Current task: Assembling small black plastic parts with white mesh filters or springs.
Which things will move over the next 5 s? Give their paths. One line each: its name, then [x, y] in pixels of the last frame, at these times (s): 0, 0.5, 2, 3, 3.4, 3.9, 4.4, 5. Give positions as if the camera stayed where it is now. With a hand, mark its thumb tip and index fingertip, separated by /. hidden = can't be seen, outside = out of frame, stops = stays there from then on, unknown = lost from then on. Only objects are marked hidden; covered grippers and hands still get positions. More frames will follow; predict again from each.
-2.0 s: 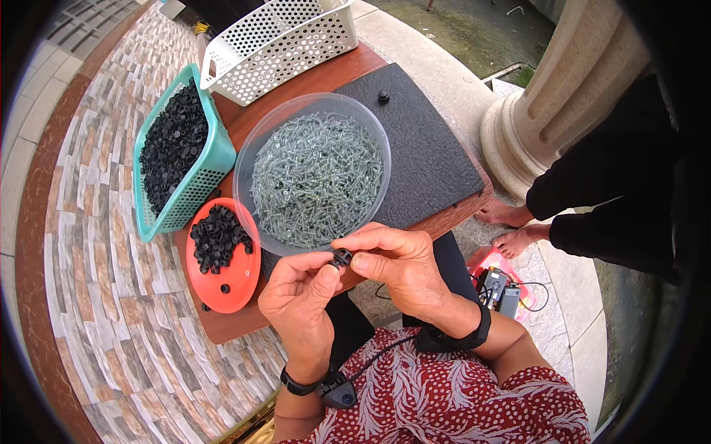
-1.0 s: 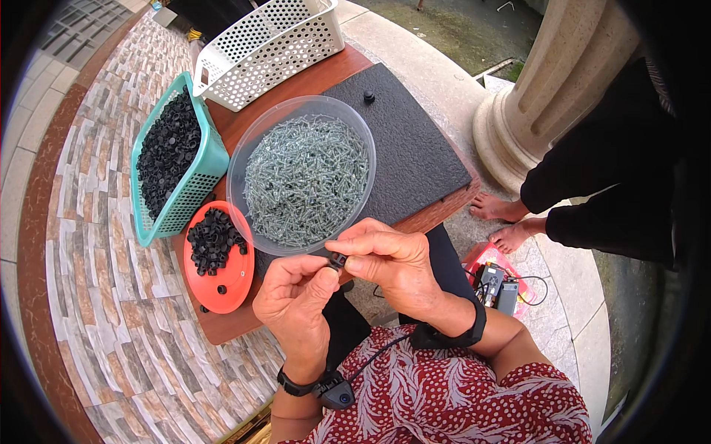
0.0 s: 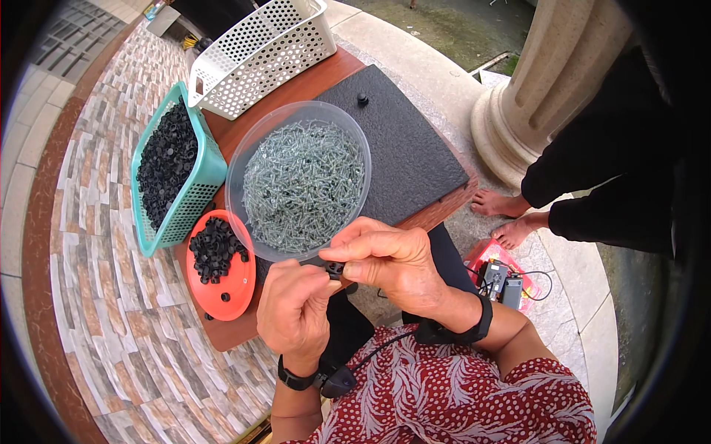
left hand: [343, 279]/[319, 274] [327, 280]/[306, 271] [326, 266]/[310, 234] [329, 269]/[324, 243] [339, 268]/[328, 237] [339, 266]/[331, 239] [329, 262]/[333, 238] [329, 265]/[326, 245]
right hand: [346, 274]/[327, 257] [340, 275]/[322, 258] [340, 272]/[331, 243] [348, 271]/[345, 249] [353, 263]/[350, 250] [352, 263]/[347, 253] [349, 264]/[343, 246] [353, 265]/[341, 257]

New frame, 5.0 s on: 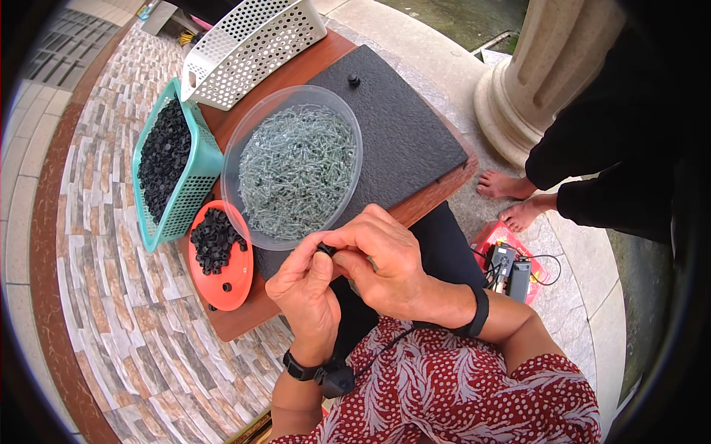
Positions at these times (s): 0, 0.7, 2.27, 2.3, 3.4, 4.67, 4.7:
left hand: [322, 252]/[320, 231] [321, 261]/[322, 234] [161, 146]/[179, 137] [157, 179]/[174, 167] [233, 287]/[226, 273] [249, 254]/[239, 238] [246, 245]/[239, 228]
right hand: [347, 251]/[332, 243] [344, 253]/[337, 243] [433, 232]/[434, 225] [431, 231]/[432, 223] [369, 277]/[366, 269] [337, 221]/[328, 209] [332, 216]/[321, 204]

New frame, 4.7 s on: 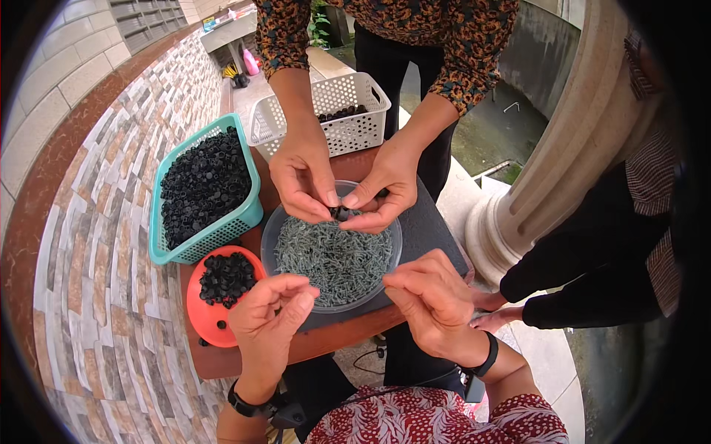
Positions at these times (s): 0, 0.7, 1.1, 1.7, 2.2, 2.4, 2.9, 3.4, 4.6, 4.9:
small black plastic part with metal insert: hidden hidden [328, 233] [338, 235] [341, 209] [330, 205] [310, 191] [313, 183] [289, 173] [286, 173]
left hand: [305, 295]/[301, 280] [312, 234]/[320, 214] [331, 242]/[328, 218] [349, 248]/[340, 222] [345, 224]/[330, 199] [327, 212]/[319, 192] [299, 191]/[301, 179] [300, 179]/[302, 176] [282, 175]/[276, 170] [281, 174]/[274, 170]
right hand: [389, 289]/[392, 278] [377, 241]/[379, 215] [369, 246]/[374, 222] [349, 242]/[351, 211] [348, 223]/[354, 206] [344, 218]/[351, 202] [341, 191]/[325, 170] [335, 184]/[314, 168] [316, 187]/[295, 162] [314, 187]/[293, 161]

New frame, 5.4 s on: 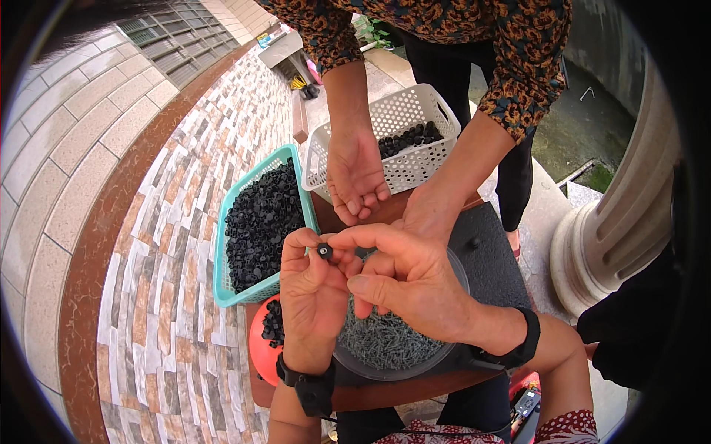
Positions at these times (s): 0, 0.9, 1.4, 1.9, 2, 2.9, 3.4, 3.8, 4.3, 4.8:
small black plastic part with metal insert: [323, 251] [314, 244] [299, 256] [305, 258] [307, 258] [313, 253] [312, 254] [313, 257] [319, 266] [316, 267]
left hand: [315, 253]/[312, 242] [304, 252]/[306, 237] [290, 264]/[288, 253] [300, 273]/[293, 244] [302, 274]/[295, 246] [306, 264]/[300, 245] [304, 264]/[298, 246] [303, 263]/[298, 248] [304, 264]/[304, 253] [302, 267]/[303, 254]
right hand: [356, 279]/[336, 241] [352, 281]/[332, 233] [346, 315]/[321, 258] [347, 316]/[328, 261] [346, 315]/[327, 258] [344, 307]/[330, 245] [343, 309]/[330, 248] [350, 308]/[335, 253] [347, 297]/[327, 249] [343, 296]/[323, 253]

